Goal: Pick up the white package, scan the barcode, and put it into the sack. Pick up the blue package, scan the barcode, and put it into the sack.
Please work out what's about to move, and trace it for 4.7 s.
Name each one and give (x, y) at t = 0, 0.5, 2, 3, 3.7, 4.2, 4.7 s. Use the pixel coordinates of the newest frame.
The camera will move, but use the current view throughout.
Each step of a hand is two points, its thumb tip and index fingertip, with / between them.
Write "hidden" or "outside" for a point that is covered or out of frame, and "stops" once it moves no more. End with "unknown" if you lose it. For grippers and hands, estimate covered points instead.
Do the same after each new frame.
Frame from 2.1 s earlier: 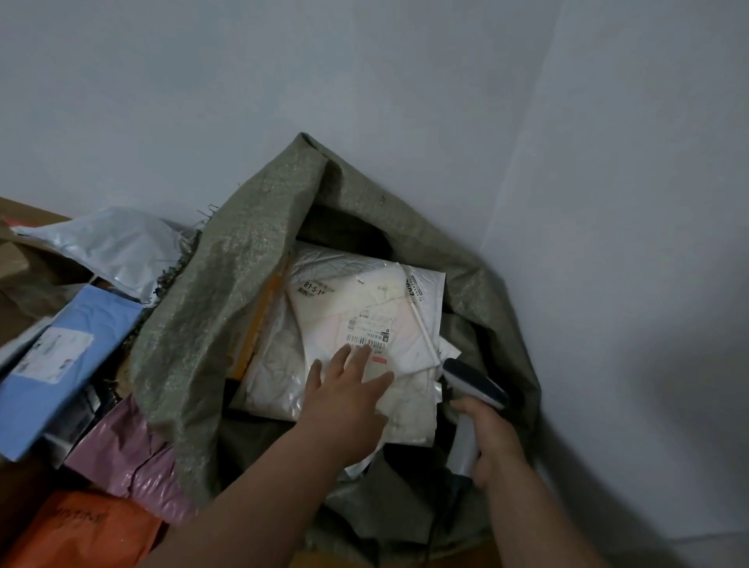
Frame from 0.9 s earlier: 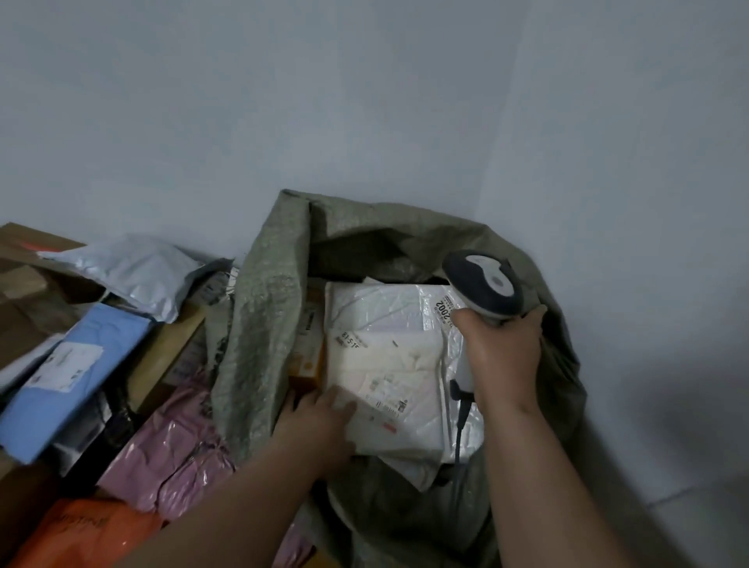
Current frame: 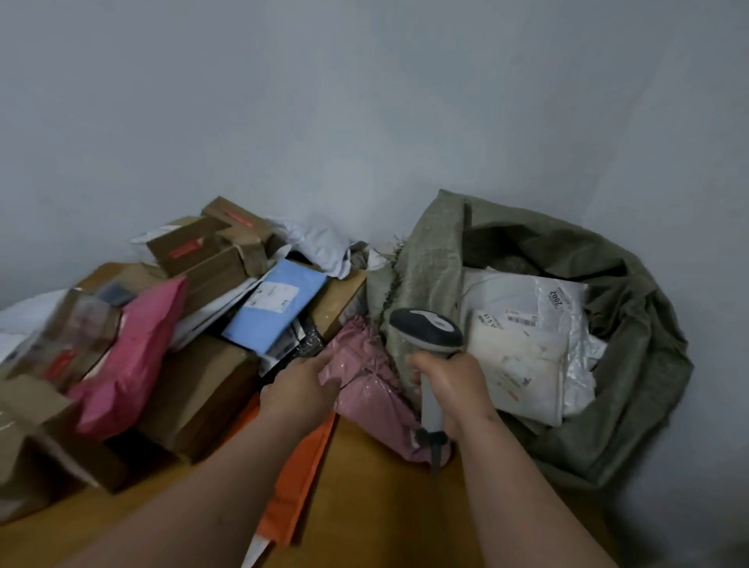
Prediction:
gray handheld barcode scanner: (428, 354) (350, 336) (352, 352) (376, 359) (391, 368) (449, 379) (533, 377)
blue mailer: (275, 305) (275, 305) (309, 314) (312, 325) (325, 330) (369, 366) (471, 343)
left hand: (338, 373)/(330, 352) (256, 365)/(254, 357) (266, 329)/(271, 330) (253, 319)/(271, 296) (265, 324)/(282, 299) (314, 344)/(334, 325) (389, 351)/(391, 316)
right hand: (408, 362)/(413, 368) (329, 342)/(331, 352) (326, 355)/(324, 340) (360, 383)/(362, 385) (375, 394)/(375, 394) (415, 393)/(422, 375) (502, 373)/(522, 363)

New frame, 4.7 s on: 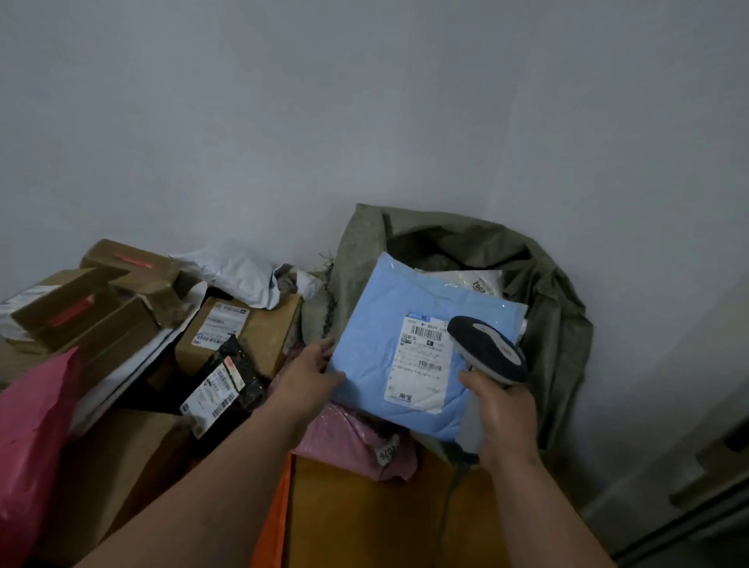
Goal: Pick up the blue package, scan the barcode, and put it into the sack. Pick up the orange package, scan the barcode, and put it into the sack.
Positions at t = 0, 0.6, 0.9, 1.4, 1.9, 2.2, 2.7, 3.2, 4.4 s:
gray handheld barcode scanner: (483, 371) (474, 329) (448, 344) (377, 370) (282, 514) (275, 525) (268, 502) (370, 478) outside
blue mailer: (419, 349) (458, 303) (437, 317) stops
orange MISTINE mailer: (276, 515) (276, 515) (276, 515) (276, 515) (222, 539) (226, 529) (192, 485) (305, 501) (242, 503)
left hand: (342, 378)/(337, 340) (407, 320)/(396, 296) (363, 320)/(355, 302) (252, 398)/(242, 383) (187, 552)/(170, 543) (185, 550)/(161, 534) (188, 501)/(190, 457) (292, 518)/(282, 471) (212, 518)/(207, 514)
right hand: (455, 374)/(471, 360) (457, 328)/(460, 328) (432, 354)/(432, 357) (357, 380)/(357, 384) (258, 531)/(266, 526) (248, 544)/(254, 533) (235, 531)/(243, 512) (333, 499)/(332, 473) outside

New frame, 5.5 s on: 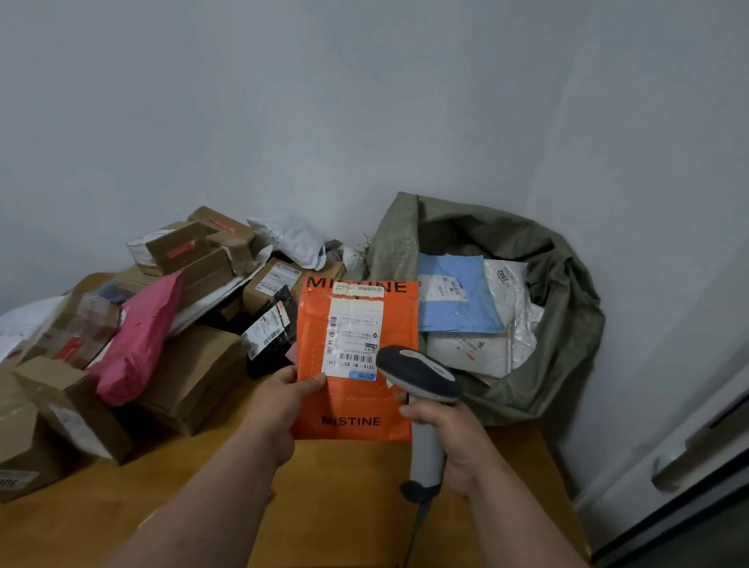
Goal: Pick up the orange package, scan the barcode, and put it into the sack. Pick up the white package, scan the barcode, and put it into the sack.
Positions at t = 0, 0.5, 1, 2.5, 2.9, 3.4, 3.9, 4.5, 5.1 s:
gray handheld barcode scanner: (421, 398) (490, 344) (487, 262) (261, 477) (277, 450) (299, 391) (316, 372) (438, 338) (441, 257)
orange MISTINE mailer: (356, 357) (452, 316) (477, 253) (459, 263) stops
small white labeled pouch: hidden hidden hidden (211, 515) (232, 470) (253, 382) (278, 363) (413, 328) (462, 247)
left hand: (323, 375)/(323, 369) (384, 338)/(380, 316) (391, 281)/(390, 271) (181, 524)/(159, 507) (201, 488)/(203, 481) (232, 399)/(232, 392) (249, 376)/(249, 369) (353, 317)/(351, 307) (361, 283)/(357, 277)
right hand: (396, 414)/(393, 399) (459, 344)/(467, 340) (465, 256)/(465, 258) (234, 485)/(242, 494) (252, 461)/(253, 466) (274, 401)/(275, 415) (288, 378)/(292, 381) (410, 336)/(417, 338) (425, 254)/(422, 256)

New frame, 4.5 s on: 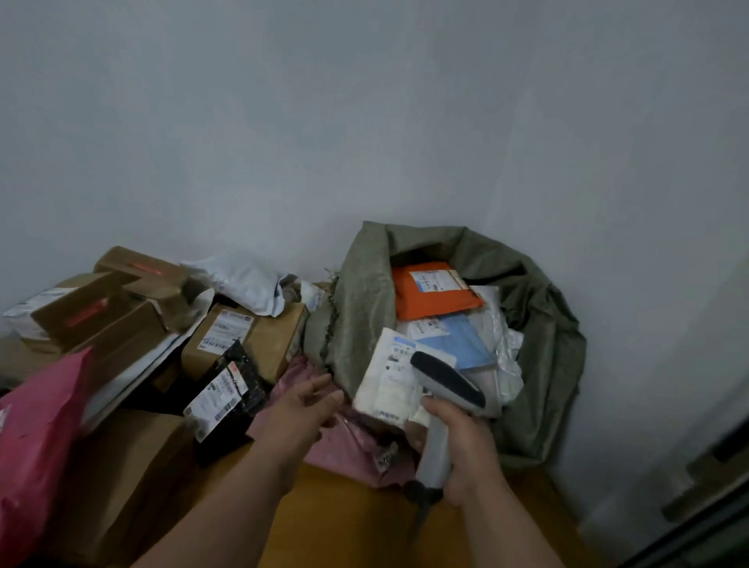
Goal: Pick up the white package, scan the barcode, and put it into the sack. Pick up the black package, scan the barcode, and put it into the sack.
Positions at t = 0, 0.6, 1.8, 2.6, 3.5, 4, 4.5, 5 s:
gray handheld barcode scanner: (445, 402) (421, 293) (240, 379) (338, 378) (266, 527) (325, 512) (481, 379) (428, 290)
small white labeled pouch: (400, 377) (437, 275) stops
black bubble mailer: (222, 402) (222, 402) (212, 383) (249, 424) (200, 486) (234, 474) (438, 350) (408, 281)
green woven sack: (451, 342) (451, 342) (451, 342) (451, 342) (451, 342) (451, 342) (451, 342) (463, 315)
left hand: (340, 390)/(334, 375) (335, 333)/(328, 325) (199, 368)/(194, 360) (213, 418)/(220, 413) (142, 487)/(158, 481) (175, 472)/(190, 469) (366, 363)/(360, 348) (357, 287)/(332, 271)
right hand: (413, 404)/(418, 403) (405, 292)/(400, 293) (220, 387)/(233, 386) (313, 396)/(309, 383) outside/(232, 533) (280, 544)/(290, 521) (454, 380)/(461, 371) (412, 294)/(414, 291)

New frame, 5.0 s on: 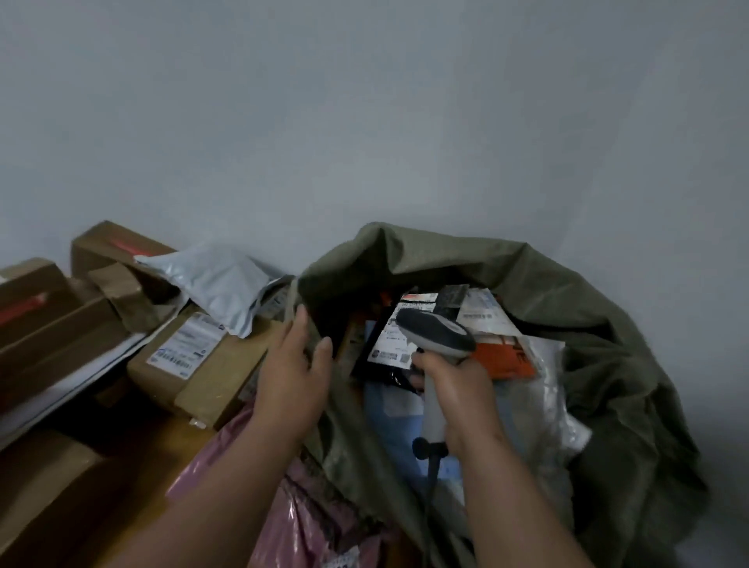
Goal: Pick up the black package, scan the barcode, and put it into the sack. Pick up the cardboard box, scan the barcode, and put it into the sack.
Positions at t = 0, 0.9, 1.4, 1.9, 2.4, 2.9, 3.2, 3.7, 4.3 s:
gray handheld barcode scanner: (435, 355) (146, 476) outside outside outside outside outside outside outside
black bubble mailer: (407, 334) (377, 326) stops
left hand: (324, 336)/(298, 303) outside outside outside outside outside outside outside outside
right hand: (409, 357)/(411, 354) (103, 491)/(107, 498) outside outside outside outside outside outside outside

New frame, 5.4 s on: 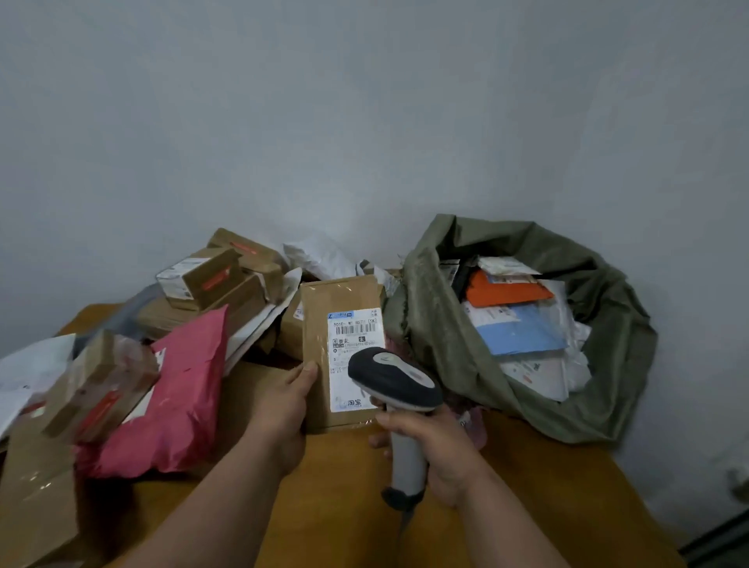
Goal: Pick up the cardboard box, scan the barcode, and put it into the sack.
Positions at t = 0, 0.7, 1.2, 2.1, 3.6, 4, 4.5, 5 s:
gray handheld barcode scanner: (399, 402) (508, 284) (463, 278) (265, 343) (156, 362) (210, 350) (296, 397) (281, 412)
flat cardboard box with white label: (344, 351) (491, 267) (443, 279) stops
small taped cardboard box with red sticker: (101, 385) (101, 385) (101, 385) (101, 385) (114, 380) (131, 348) (238, 398) (206, 387)
left hand: (318, 363)/(328, 364) (405, 301)/(402, 298) (377, 312)/(379, 306) (173, 328)/(179, 321) (110, 368)/(74, 330) (84, 336)/(126, 345) (180, 394)/(199, 385) (183, 436)/(182, 389)
right hand: (369, 419)/(374, 395) (492, 283)/(492, 280) (447, 283)/(448, 277) (242, 355)/(249, 348) (128, 369)/(139, 367) (169, 355)/(193, 351) (259, 406)/(261, 390) (246, 428)/(247, 415)

